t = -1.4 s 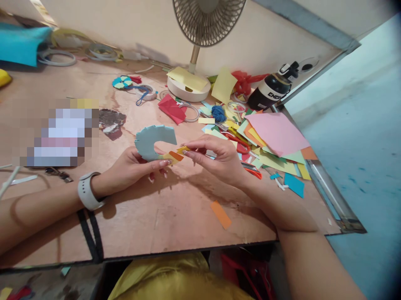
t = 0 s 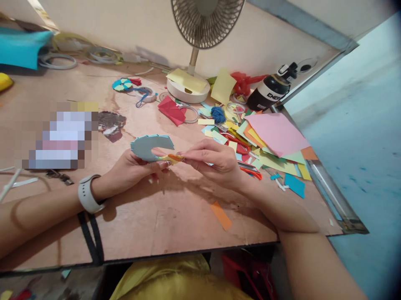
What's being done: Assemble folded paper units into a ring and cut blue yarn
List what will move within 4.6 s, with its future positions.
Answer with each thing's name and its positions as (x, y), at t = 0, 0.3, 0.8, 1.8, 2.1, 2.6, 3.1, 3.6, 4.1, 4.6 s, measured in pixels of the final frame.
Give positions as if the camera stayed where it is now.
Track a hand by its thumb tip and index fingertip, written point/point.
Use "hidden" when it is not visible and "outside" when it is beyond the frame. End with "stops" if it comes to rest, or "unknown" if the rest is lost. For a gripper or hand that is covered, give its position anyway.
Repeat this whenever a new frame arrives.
blue, yellow and orange paper ring: (155, 149) (159, 151) (161, 149) (167, 164) (161, 157) (156, 147) (147, 128) (148, 115) stops
ball of blue yarn: (218, 114) (218, 114) (218, 114) (218, 114) (218, 114) (218, 114) (219, 106) (211, 114) (192, 124) (199, 112)
left hand: (172, 167)/(170, 163) (172, 168)/(169, 169) (173, 167)/(170, 172) (172, 185)/(169, 131) (170, 182)/(170, 135) (163, 166)/(164, 135) (158, 144)/(151, 108) (178, 139)/(176, 116) (194, 121)/(195, 105) (192, 111)/(199, 115)
right hand: (186, 162)/(177, 159) (187, 160)/(176, 157) (182, 158)/(176, 158) (178, 161)/(176, 161) (172, 154)/(173, 158) (175, 137)/(172, 139) (218, 109)/(218, 105) (216, 108)/(213, 109) (212, 111)/(211, 115) (210, 113)/(213, 124)

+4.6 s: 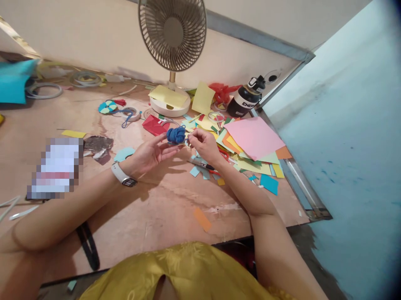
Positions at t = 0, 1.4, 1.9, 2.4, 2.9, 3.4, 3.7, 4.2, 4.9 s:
ball of blue yarn: (176, 135) (161, 164) (182, 133) (177, 161) stops
left hand: (171, 133)/(178, 135) (187, 174)/(178, 185) (163, 170)/(157, 181) (158, 175)/(155, 182) (149, 178)/(151, 175) (143, 190)/(151, 178) (144, 187)/(150, 171) (143, 187)/(153, 171) (142, 145)/(134, 118)
right hand: (186, 134)/(191, 142) (160, 181)/(152, 163) (196, 140)/(186, 123) (165, 178)/(159, 180) (175, 175)/(172, 176) (171, 158)/(168, 159) (183, 151)/(179, 153) (180, 147)/(176, 150) (222, 121)/(212, 119)

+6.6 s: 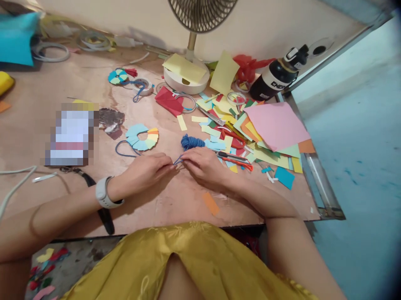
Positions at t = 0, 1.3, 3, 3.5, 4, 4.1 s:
red and yellow scissors: (228, 136) (228, 131) (223, 163) (216, 158) (215, 154) (211, 155)
left hand: (175, 167)/(166, 174) (175, 159)/(168, 166) (174, 158)/(167, 166) (175, 166)/(165, 174) (177, 169)/(165, 177) (176, 169)/(165, 177)
right hand: (185, 161)/(179, 159) (236, 136)/(232, 128) (215, 156)/(228, 180) (204, 150)/(216, 166) (198, 149)/(210, 163) (195, 150)/(210, 162)

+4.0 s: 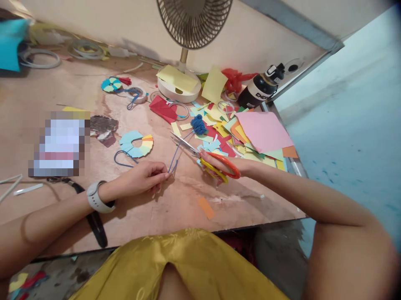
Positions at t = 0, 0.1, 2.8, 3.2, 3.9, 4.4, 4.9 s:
length of blue yarn: (124, 160) (124, 160) (144, 131) (142, 129) (139, 124) (142, 136) (150, 156)
red and yellow scissors: (210, 160) (207, 161) (213, 151) stops
right hand: (194, 156)/(205, 168) (190, 156)/(204, 168) (193, 150)/(188, 149) (192, 152)/(187, 151) (191, 155)/(188, 154) (188, 166)/(185, 169) (180, 181)/(181, 184)

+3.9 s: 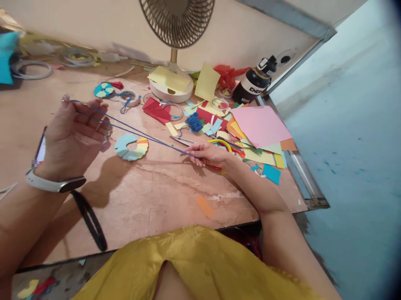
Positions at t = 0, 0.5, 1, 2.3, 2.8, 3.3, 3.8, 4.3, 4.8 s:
length of blue yarn: (130, 128) (138, 140) (147, 158) (146, 185) (152, 192) (161, 171) (171, 165) (167, 160) (166, 155)
red paper packet: (157, 110) (157, 110) (157, 110) (157, 110) (157, 110) (157, 110) (157, 110) (157, 110) (156, 99)
left hand: (66, 93)/(84, 107) (81, 105)/(73, 99) (93, 114)/(84, 106) (146, 147)/(141, 138) (162, 173)/(161, 162) (162, 169)/(165, 163) unknown
right hand: (186, 155)/(183, 154) (184, 166)/(181, 169) (177, 181)/(179, 185) (172, 175)/(175, 179) (151, 164)/(164, 177) (164, 137)/(177, 145) (157, 135)/(166, 133) (179, 110)/(181, 114) (162, 102)/(166, 105)

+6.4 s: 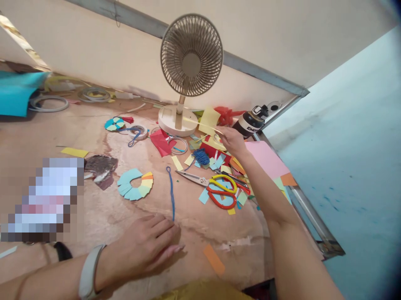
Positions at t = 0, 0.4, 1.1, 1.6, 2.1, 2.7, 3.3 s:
pale yellow paper sheet: (200, 124) (212, 127) (185, 149) stops
left hand: (179, 242)/(184, 236) (178, 242)/(184, 235) (181, 243)/(182, 235) (180, 241)/(184, 236) (178, 240)/(177, 241) (177, 238)/(181, 234) (162, 202)/(162, 201)
right hand: (218, 131)/(213, 128) (230, 133)/(224, 132) (210, 156)/(208, 142) (201, 113)/(198, 110) (186, 118)/(188, 112) (197, 121)/(191, 119) (180, 201)/(172, 202)

